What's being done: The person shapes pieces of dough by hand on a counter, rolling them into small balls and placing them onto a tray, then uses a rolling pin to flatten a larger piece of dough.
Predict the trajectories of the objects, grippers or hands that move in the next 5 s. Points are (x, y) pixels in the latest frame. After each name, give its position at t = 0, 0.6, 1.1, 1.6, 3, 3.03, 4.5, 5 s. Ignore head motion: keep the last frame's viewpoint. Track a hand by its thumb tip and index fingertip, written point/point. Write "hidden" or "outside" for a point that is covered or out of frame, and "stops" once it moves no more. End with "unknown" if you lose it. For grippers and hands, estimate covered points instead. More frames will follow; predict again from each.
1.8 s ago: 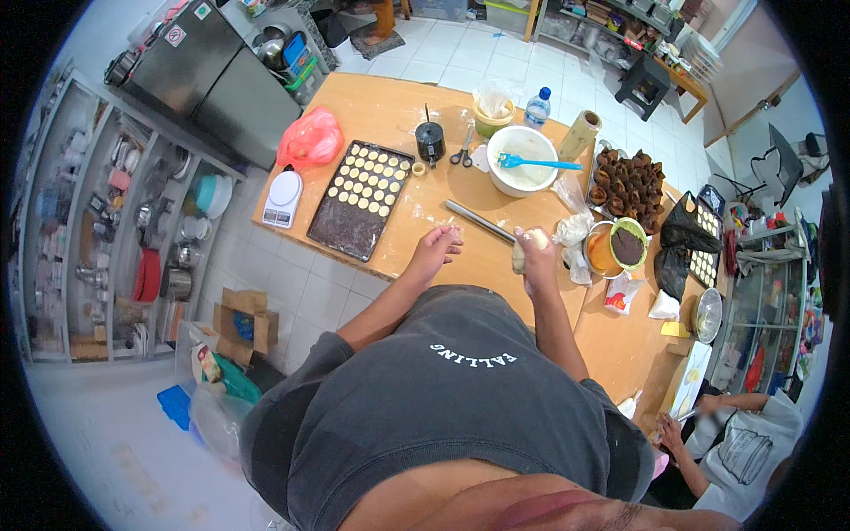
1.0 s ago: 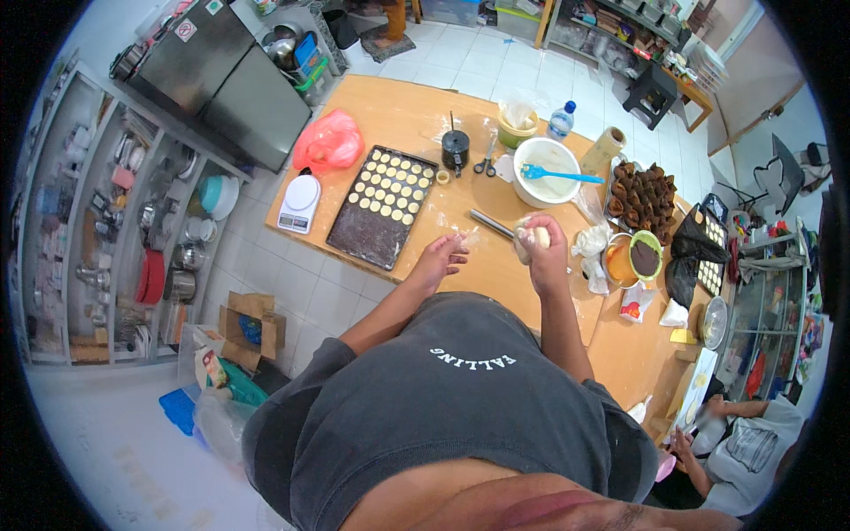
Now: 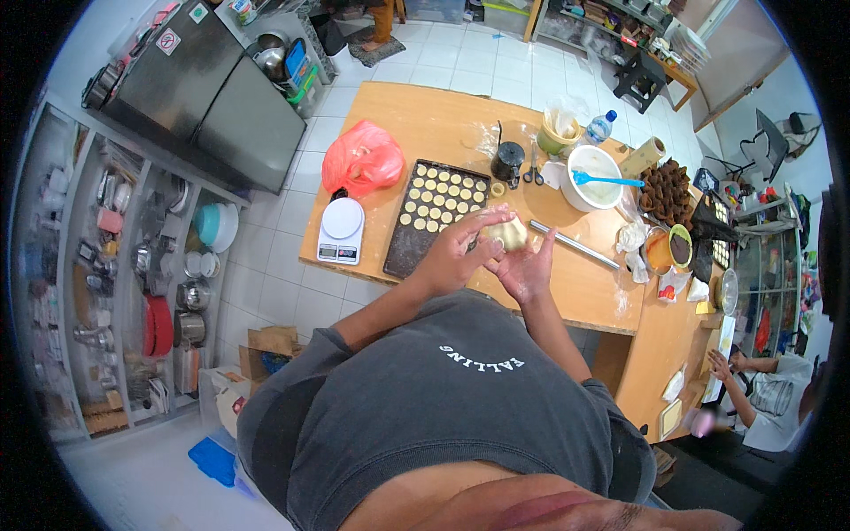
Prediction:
pale yellow dough ball: (505, 236) (462, 234) (495, 238) (602, 249) (580, 253) (564, 254) (458, 225) (551, 246)
left hand: (494, 245)/(505, 219) (453, 208)/(485, 217) (514, 239)/(505, 230) (564, 239)/(545, 210) (533, 246)/(533, 245) (532, 245)/(536, 245) (474, 221)/(471, 216) (560, 269)/(566, 225)
right hand: (546, 226)/(512, 218) (520, 239)/(507, 203) (562, 226)/(539, 224) (601, 234)/(601, 237) (610, 237)/(588, 230) (606, 236)/(585, 228) (544, 217)/(529, 212) (577, 237)/(548, 237)

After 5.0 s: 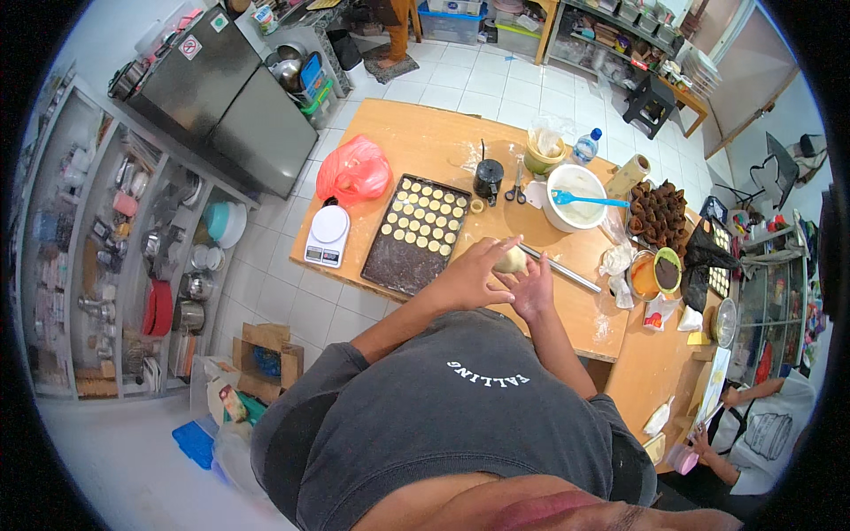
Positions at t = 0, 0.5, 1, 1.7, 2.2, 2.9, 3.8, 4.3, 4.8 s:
pale yellow dough ball: (510, 260) (576, 269) (517, 278) (524, 262) (419, 247) (510, 270) (614, 311) (574, 298) (573, 274)
left hand: (509, 281)/(517, 237) (527, 264)/(528, 265) (532, 270)/(524, 268) (452, 244)/(449, 238) (430, 241)/(422, 243) (466, 245)/(484, 255) (613, 298)/(604, 257) (568, 273)/(578, 280) (573, 282)/(569, 262)
right hand: (543, 253)/(516, 253) (575, 265)/(576, 256) (597, 273)/(585, 270) (547, 251)/(530, 245) (500, 255)/(487, 254) (519, 265)/(515, 256) (626, 286)/(619, 292) (651, 283)/(627, 278) (601, 277)/(579, 275)

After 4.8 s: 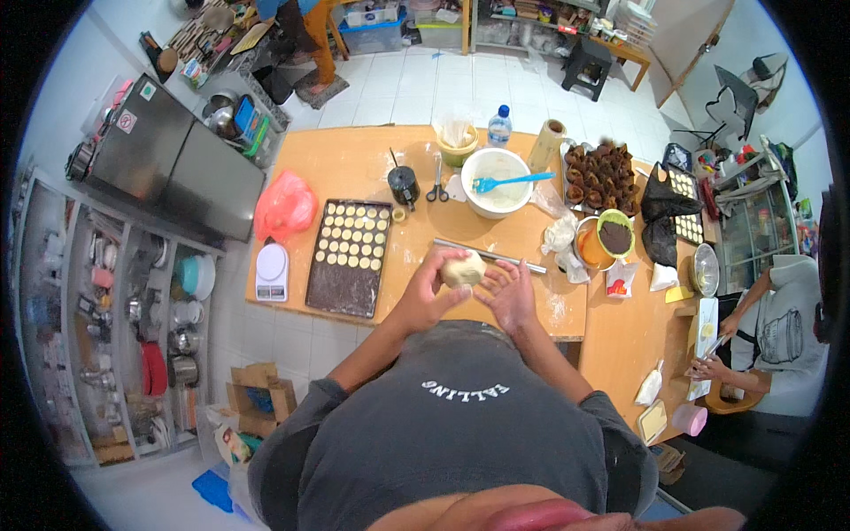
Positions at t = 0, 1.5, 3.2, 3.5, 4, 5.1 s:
pale yellow dough ball: (464, 269) (401, 268) (453, 261) (335, 279) (422, 284) (548, 316)
left hand: (464, 278)/(458, 257) (411, 273)/(415, 259) (387, 257)/(409, 256) (359, 247)/(357, 259) (361, 254)/(373, 235) (509, 281)/(507, 245)
right hand: (524, 260)/(500, 263) (477, 258)/(451, 265) (490, 250)/(481, 245) (446, 259)/(426, 264) (444, 262)/(444, 260) (585, 259)/(557, 263)

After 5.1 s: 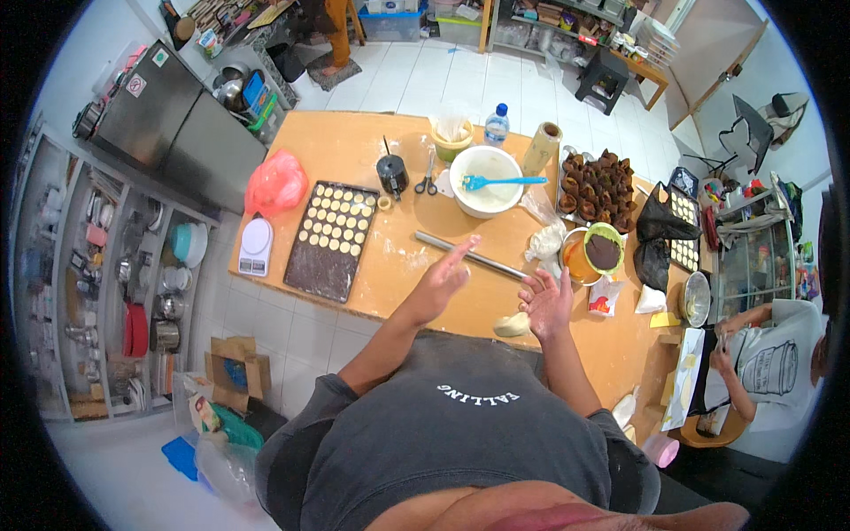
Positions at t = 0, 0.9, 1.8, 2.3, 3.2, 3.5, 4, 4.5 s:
pale yellow dough ball: (513, 324) (479, 291) (428, 269) (328, 251) (434, 266) (442, 283) (518, 299) (439, 291)
left hand: (474, 282)/(480, 245) (478, 299)/(477, 279) (373, 268)/(379, 250) (335, 229)/(335, 235) (410, 245)/(439, 258) (457, 272)/(452, 271) (502, 310)/(497, 272) (422, 264)/(449, 264)
right hand: (565, 270)/(535, 270) (531, 282)/(523, 283) (425, 262)/(429, 253) (401, 246)/(394, 246) (450, 260)/(453, 255) (520, 274)/(512, 274) (536, 275)/(520, 277) (514, 263)/(504, 264)

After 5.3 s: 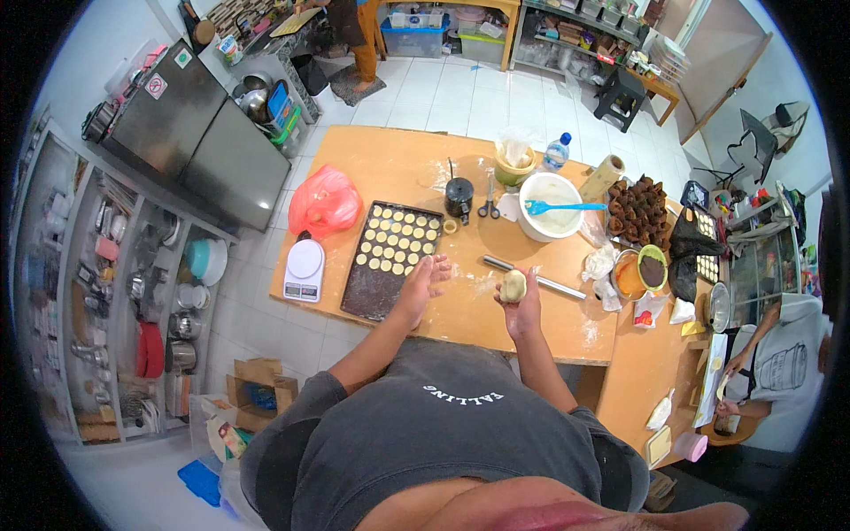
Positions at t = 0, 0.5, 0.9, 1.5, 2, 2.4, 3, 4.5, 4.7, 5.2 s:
pale yellow dough ball: (513, 287) (398, 271) (497, 277) (528, 300) (588, 297) (589, 289) (469, 271) (571, 307) (589, 322) (531, 311)
left hand: (435, 264)/(449, 259) (400, 253)/(404, 258) (468, 306)/(467, 257) (529, 288)/(536, 287) (604, 320)/(589, 282) (537, 286)/(559, 289) (483, 275)/(469, 261) (585, 309)/(582, 285) (548, 300)/(547, 295) (536, 296)/(537, 295)
right hand: (528, 271)/(509, 269) (479, 262)/(469, 262) (527, 264)/(497, 258) (608, 272)/(593, 264) (606, 277)/(587, 284) (598, 295)/(596, 285) (522, 261)/(499, 269) (595, 275)/(577, 284) (588, 291)/(589, 306) (595, 291)/(588, 293)

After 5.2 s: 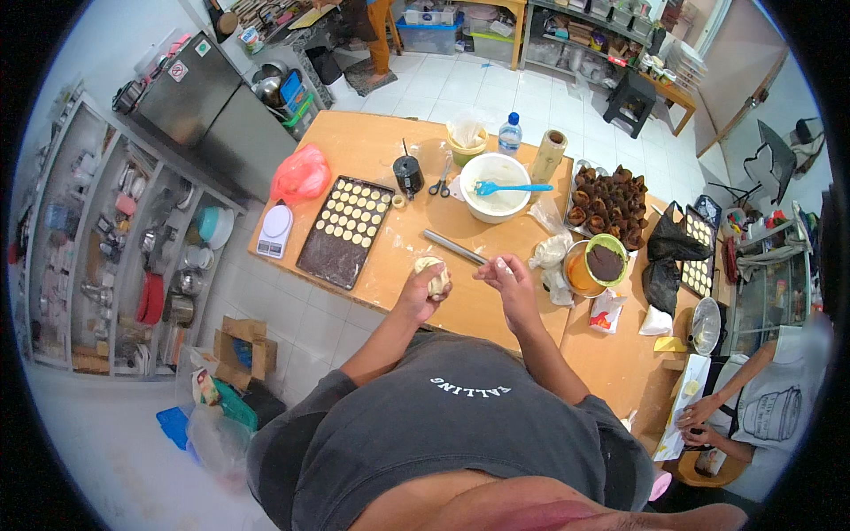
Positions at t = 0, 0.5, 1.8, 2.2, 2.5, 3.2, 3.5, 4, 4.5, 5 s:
pale yellow dough ball: (433, 277) (459, 279) (402, 254) (397, 242) (406, 247) (444, 277) (357, 251) (379, 234) (324, 222) (333, 230)
left hand: (438, 261)/(444, 263) (416, 288)/(414, 239) (324, 232)/(338, 197) (387, 222)/(414, 232) (427, 252)/(417, 231) (420, 253)/(444, 255) (372, 241)/(368, 238) (296, 229)/(296, 196) (309, 219)/(328, 216) (334, 228)/(336, 210)
right hand: (497, 262)/(490, 264) (479, 252)/(457, 256) (417, 232)/(401, 235) (459, 232)/(453, 220) (502, 256)/(483, 254) (503, 243)/(491, 220) (458, 223)/(451, 216) (406, 215)/(382, 215) (343, 212)/(330, 204) (400, 225)/(387, 221)

